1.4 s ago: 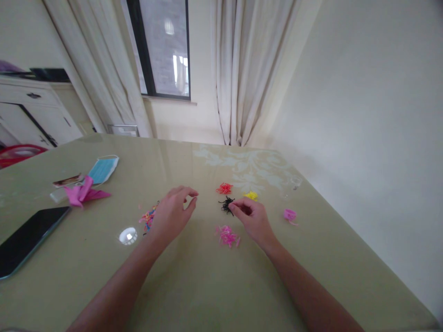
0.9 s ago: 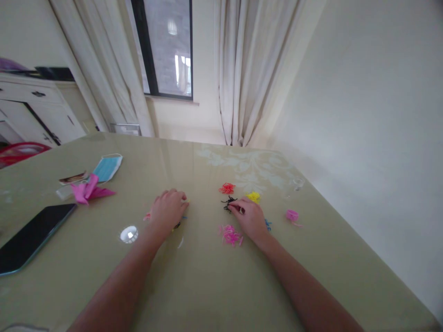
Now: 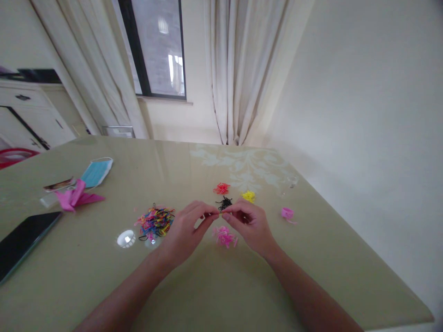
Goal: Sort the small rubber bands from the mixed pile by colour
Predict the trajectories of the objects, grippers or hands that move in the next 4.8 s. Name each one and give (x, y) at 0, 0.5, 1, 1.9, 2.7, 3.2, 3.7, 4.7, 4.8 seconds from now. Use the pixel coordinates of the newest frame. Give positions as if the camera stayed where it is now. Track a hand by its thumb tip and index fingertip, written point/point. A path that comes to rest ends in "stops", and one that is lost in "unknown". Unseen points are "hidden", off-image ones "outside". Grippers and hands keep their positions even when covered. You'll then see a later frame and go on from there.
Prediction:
yellow rubber band: (220, 213) (222, 215) (223, 215) (250, 193) hidden hidden hidden hidden hidden
black rubber band: hidden hidden hidden (179, 204) (219, 213) (220, 214) (220, 212) (224, 204) (226, 205)
left hand: (216, 216)/(219, 215) (217, 215)/(219, 215) (218, 215)/(219, 218) (174, 205)/(175, 210) (215, 214)/(217, 216) (215, 213)/(216, 218) (215, 210)/(215, 218) (173, 209)/(175, 213) (173, 210)/(175, 214)
right hand: (223, 215)/(222, 215) (226, 215)/(223, 213) (227, 215)/(225, 221) (252, 193)/(249, 194) (223, 211)/(222, 219) (223, 213)/(221, 220) (225, 212)/(224, 219) (226, 205)/(224, 205) (228, 204)/(226, 204)

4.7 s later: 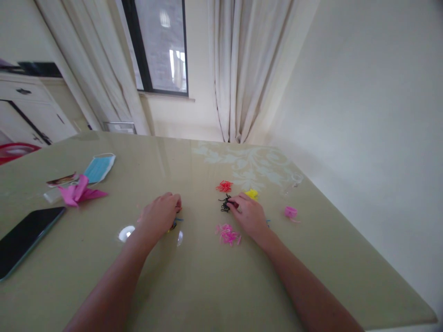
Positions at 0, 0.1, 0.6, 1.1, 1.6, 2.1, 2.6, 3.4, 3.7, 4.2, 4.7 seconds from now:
red rubber band: hidden hidden (210, 204) (223, 211) (223, 210) (225, 210) (224, 212) (227, 215) (228, 218) (226, 219) (224, 217)
left hand: (176, 206)/(178, 210) (175, 207)/(178, 211) (207, 201)/(207, 204) (222, 215)/(221, 212) (223, 211)/(219, 211) (226, 213)/(223, 215) (227, 215)/(223, 221) (225, 214)/(223, 220) (229, 222)/(224, 221) (227, 219)/(222, 218) (223, 217)/(220, 216)
right hand: (229, 203)/(227, 203) (231, 202)/(229, 202) (227, 205)/(225, 205) (223, 211)/(223, 214) (226, 210)/(222, 212) (228, 210)/(225, 213) (226, 210)/(224, 213) (230, 214)/(230, 218) (230, 216)/(229, 219) (227, 222)/(229, 222) (226, 221)/(227, 221)

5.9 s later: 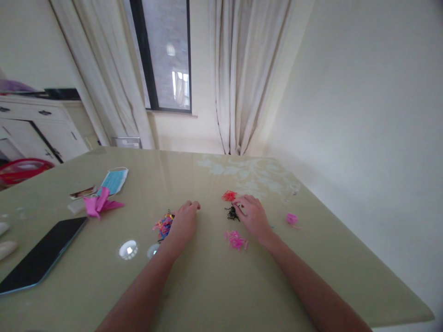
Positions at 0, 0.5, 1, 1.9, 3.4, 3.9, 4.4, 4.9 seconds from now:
black rubber band: hidden hidden hidden hidden (227, 214) (230, 215) (238, 207) hidden
left hand: (191, 212)/(200, 208) (225, 213)/(223, 210) (227, 212)/(225, 215) (187, 216)/(190, 221) (227, 213)/(226, 213) (226, 213)/(226, 216) (194, 207)/(196, 208) (199, 211)/(200, 215)
right hand: (235, 203)/(232, 203) (224, 218)/(224, 214) (234, 215)/(229, 220) (233, 213)/(232, 213) (231, 214)/(229, 217) (234, 210)/(233, 220) (240, 204)/(240, 212) (239, 202)/(235, 205)

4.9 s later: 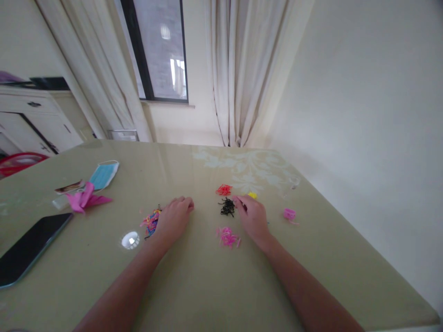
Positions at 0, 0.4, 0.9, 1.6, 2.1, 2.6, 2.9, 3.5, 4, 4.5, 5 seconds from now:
pink rubber band: hidden (220, 211) (222, 212) (221, 230) hidden hidden hidden hidden hidden hidden hidden
pink rubber band: hidden hidden hidden hidden hidden (207, 203) (219, 213) (222, 213) (222, 231) hidden hidden
left hand: (191, 206)/(193, 210) (216, 210)/(218, 212) (219, 214)/(220, 213) (171, 205)/(175, 209) (184, 203)/(185, 205) (207, 203)/(205, 203) (217, 213)/(217, 212) (196, 194)/(197, 195) (180, 209)/(183, 209) (187, 202)/(189, 204) (199, 200)/(198, 201)
right hand: (234, 198)/(229, 200) (220, 214)/(219, 213) (226, 210)/(224, 213) (219, 231)/(222, 236) (225, 223)/(224, 225) (220, 216)/(220, 213) (222, 214)/(222, 217) (227, 215)/(226, 217) (221, 233)/(224, 235) (226, 221)/(228, 224) (223, 214)/(224, 216)

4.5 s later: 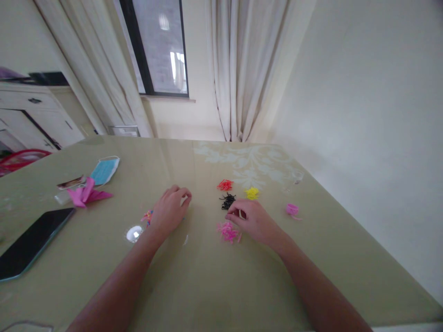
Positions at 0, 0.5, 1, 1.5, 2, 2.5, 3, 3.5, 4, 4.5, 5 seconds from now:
yellow rubber band: hidden hidden (220, 210) (222, 214) (232, 204) (251, 192) hidden hidden hidden hidden hidden
red rubber band: hidden (196, 206) (196, 206) (196, 206) (196, 206) (196, 206) (198, 202) (222, 209) (223, 208) (231, 195) (226, 180)
left hand: (188, 198)/(189, 199) (200, 195)/(198, 196) (219, 209)/(218, 209) (223, 211)/(220, 212) (213, 207)/(212, 209) (184, 207)/(186, 210) (195, 201)/(196, 205) (218, 210)/(220, 212) (218, 209)/(220, 211) (178, 197)/(180, 198) (169, 198)/(173, 202)
right hand: (227, 217)/(229, 219) (223, 210)/(225, 211) (223, 213)/(223, 216) (223, 219)/(224, 218) (237, 206)/(236, 211) (253, 188)/(251, 197) (256, 185)/(256, 193) (222, 213)/(222, 211) (226, 210)/(225, 209) (235, 194)/(233, 195) (229, 180)/(227, 183)

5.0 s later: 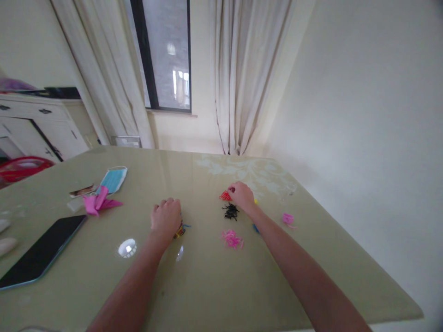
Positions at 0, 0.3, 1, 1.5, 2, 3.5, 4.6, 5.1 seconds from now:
pink rubber band: hidden hidden (205, 201) (229, 218) (229, 218) hidden hidden hidden
black rubber band: hidden hidden hidden hidden hidden (217, 213) (236, 211) (232, 212)
left hand: (175, 207)/(177, 212) (177, 205)/(181, 208) (206, 202)/(205, 202) (227, 218)/(228, 216) (225, 217)/(226, 219) (214, 212)/(216, 215) (204, 207)/(207, 207) (183, 213)/(186, 216)
right hand: (230, 191)/(228, 194) (237, 198)/(235, 200) (233, 208)/(231, 209) (233, 220)/(231, 218) (234, 217)/(231, 219) (226, 222)/(225, 220) (238, 211)/(237, 214) (233, 212)/(231, 213)

